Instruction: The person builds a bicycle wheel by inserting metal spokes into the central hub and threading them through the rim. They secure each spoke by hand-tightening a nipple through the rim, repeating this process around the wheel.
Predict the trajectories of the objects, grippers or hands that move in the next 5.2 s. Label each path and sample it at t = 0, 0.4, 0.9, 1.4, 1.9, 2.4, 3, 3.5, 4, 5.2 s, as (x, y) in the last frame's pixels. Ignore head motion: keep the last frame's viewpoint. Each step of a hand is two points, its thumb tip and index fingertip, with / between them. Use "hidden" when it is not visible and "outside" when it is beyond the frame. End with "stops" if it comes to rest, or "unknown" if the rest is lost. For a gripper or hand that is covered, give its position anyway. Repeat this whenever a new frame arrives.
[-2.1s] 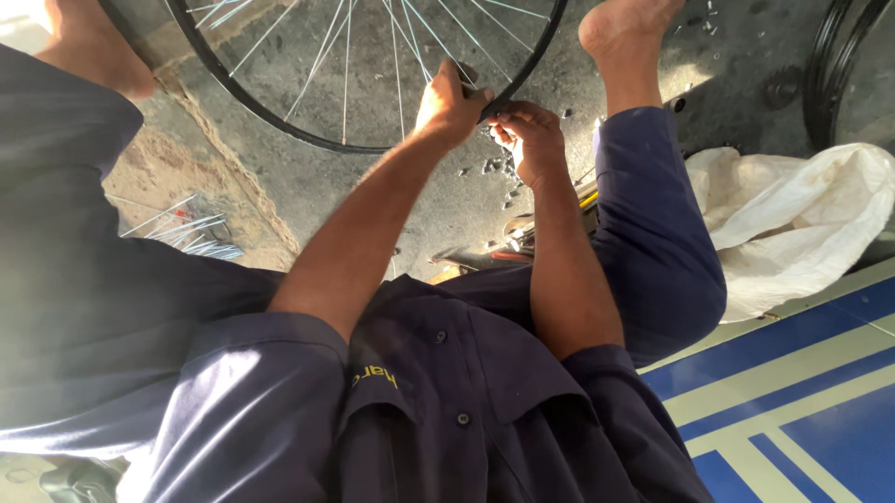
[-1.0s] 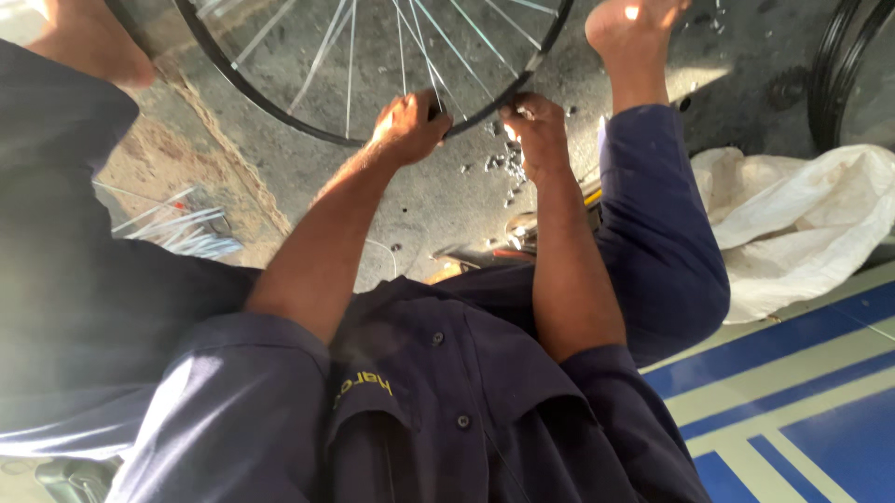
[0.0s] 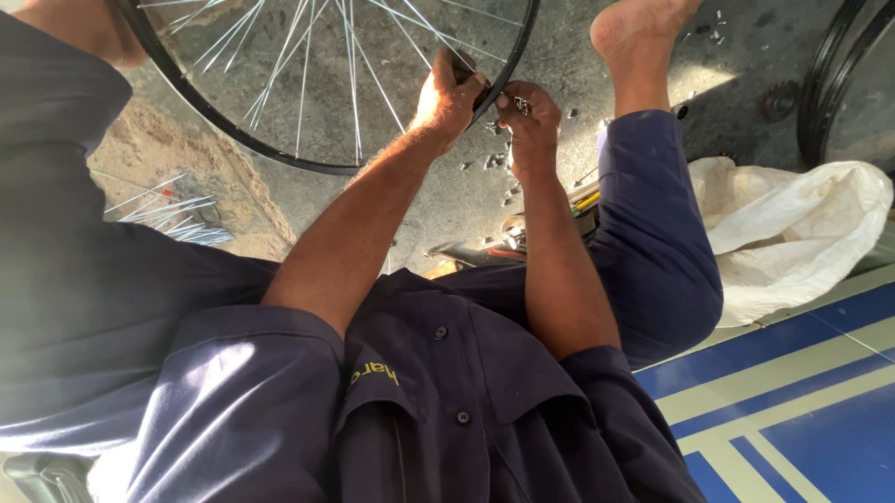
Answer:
black-rimmed bicycle wheel with silver spokes: (327, 59) (329, 59) (328, 59) (330, 59) (328, 57) (328, 54) (330, 54) (326, 23) (332, 33) (330, 33)
left hand: (480, 77)/(468, 66) (479, 77)/(469, 67) (479, 78)/(468, 67) (481, 78)/(470, 69) (478, 80)/(468, 70) (478, 79)/(466, 73) (483, 82)/(470, 67) (487, 75)/(463, 68) (489, 75)/(466, 65) (494, 78)/(489, 76)
right hand: (496, 100)/(502, 93) (490, 105)/(497, 95) (491, 104)/(497, 95) (492, 105)/(497, 93) (488, 105)/(493, 94) (486, 107)/(493, 102) (490, 103)/(498, 93) (491, 102)/(494, 91) (496, 101)/(497, 92) (512, 89)/(508, 89)

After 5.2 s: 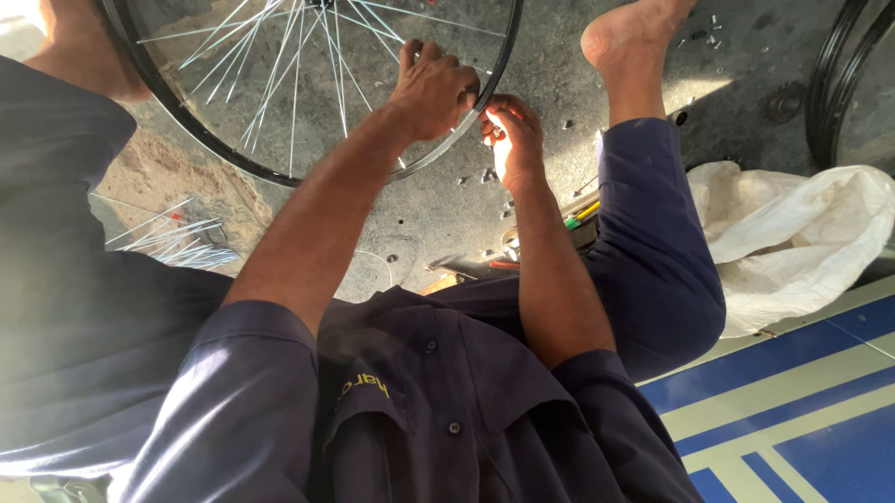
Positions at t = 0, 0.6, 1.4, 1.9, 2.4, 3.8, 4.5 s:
black-rimmed bicycle wheel with silver spokes: (315, 63) (312, 53) (330, 11) (332, 11) (342, 21) (349, 38) (352, 59)
left hand: (476, 98)/(471, 96) (468, 101)/(463, 101) (499, 33)/(502, 34) (503, 39)/(489, 37) (297, 36)/(287, 27) (392, 57)/(402, 64) (415, 104)/(400, 95)

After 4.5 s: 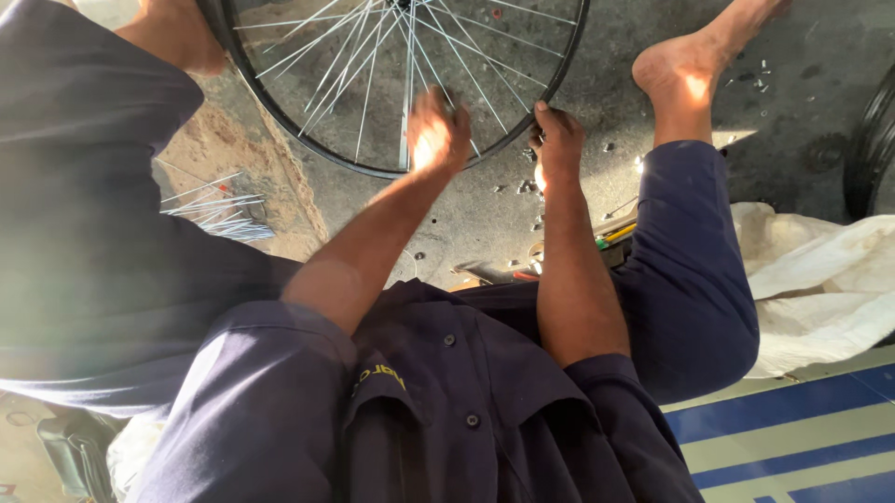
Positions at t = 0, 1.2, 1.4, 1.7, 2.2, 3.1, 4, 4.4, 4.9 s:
black-rimmed bicycle wheel with silver spokes: (403, 53) (396, 73) (395, 74) (397, 75) (400, 75) (401, 76) (395, 63) stops
left hand: (458, 101)/(444, 91) (505, 95)/(490, 96) (505, 95)/(491, 96) (505, 95)/(492, 97) (507, 96)/(495, 96) (506, 97)/(492, 101) (498, 114)/(481, 93) (499, 106)/(473, 92) (491, 122)/(496, 113)
right hand: (538, 106)/(539, 124) (522, 134)/(530, 127) (521, 136)/(528, 133) (518, 137)/(523, 128) (521, 130)/(524, 126) (508, 128)/(514, 121) (500, 132)/(507, 122) stops

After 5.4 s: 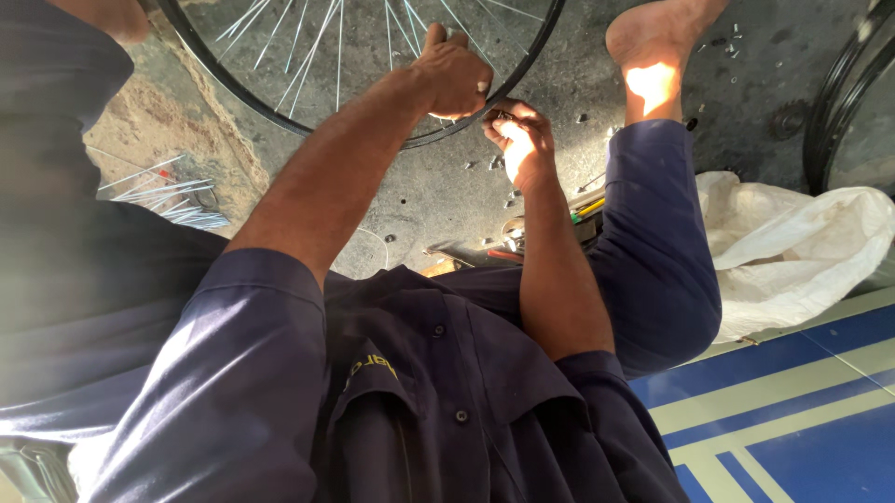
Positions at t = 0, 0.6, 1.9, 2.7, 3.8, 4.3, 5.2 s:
black-rimmed bicycle wheel with silver spokes: (361, 45) (364, 41) (374, 42) (339, 25) (322, 13) (323, 17) (328, 22)
left hand: (479, 106)/(483, 101) (483, 100)/(469, 105) (436, 115)/(424, 105) (475, 82)/(456, 72) stops
right hand: (500, 123)/(498, 109) (495, 115)/(496, 111) (503, 107)/(500, 107) (506, 111)/(509, 121) (495, 117)/(497, 113) (482, 116)/(490, 109) (477, 111)/(486, 105)

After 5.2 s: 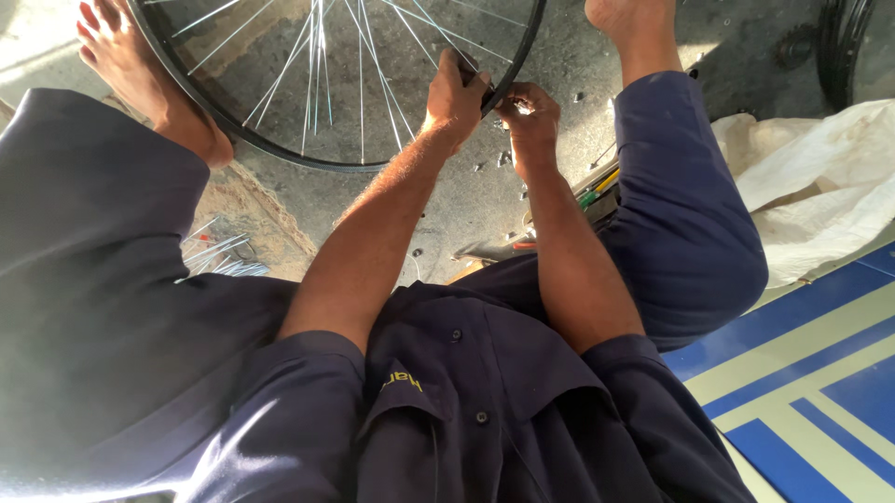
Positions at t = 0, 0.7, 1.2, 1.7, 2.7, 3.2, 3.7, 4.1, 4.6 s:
black-rimmed bicycle wheel with silver spokes: (337, 59) (346, 2) (345, 17) (345, 33) (359, 2) (360, 11) (363, 16) (359, 28) (349, 56)
left hand: (486, 74)/(469, 72) (486, 71)/(458, 62) (487, 73)/(459, 66) (486, 71)/(465, 63) (335, 42)/(336, 30) (343, 36)/(324, 26) (362, 76)/(360, 84) (437, 102)/(414, 89) (466, 86)/(451, 82)
right hand: (492, 104)/(499, 95) (490, 107)/(495, 90) (489, 108)/(493, 89) (491, 111)/(494, 89) (503, 80)/(512, 83) (509, 83)/(516, 83) (495, 85)/(502, 81) (493, 90)/(503, 85) (514, 111)/(511, 98)

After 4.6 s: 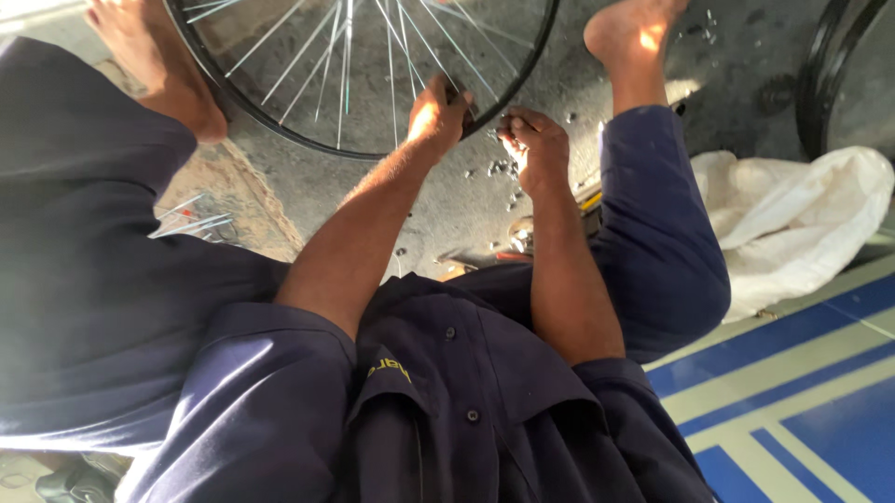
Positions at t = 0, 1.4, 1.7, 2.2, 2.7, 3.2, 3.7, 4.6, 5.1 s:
handful of small metal spoke nipples: (519, 131) (508, 127) (505, 127) (507, 129) (503, 127) (502, 126) (493, 124) stops
left hand: (471, 95)/(458, 89) (481, 93)/(463, 88) (479, 95)/(462, 89) (478, 95)/(461, 90) (478, 105)/(462, 87) (476, 101)/(452, 81) (469, 100)/(442, 80) (471, 99)/(449, 81) (470, 103)/(454, 84)
right hand: (515, 124)/(513, 113) (487, 124)/(493, 120) (481, 124)/(487, 116) (480, 124)/(485, 117) (481, 125)/(485, 114) (477, 125)/(482, 116) (486, 127)/(481, 114) (482, 120)/(480, 119) (490, 106)/(483, 114)

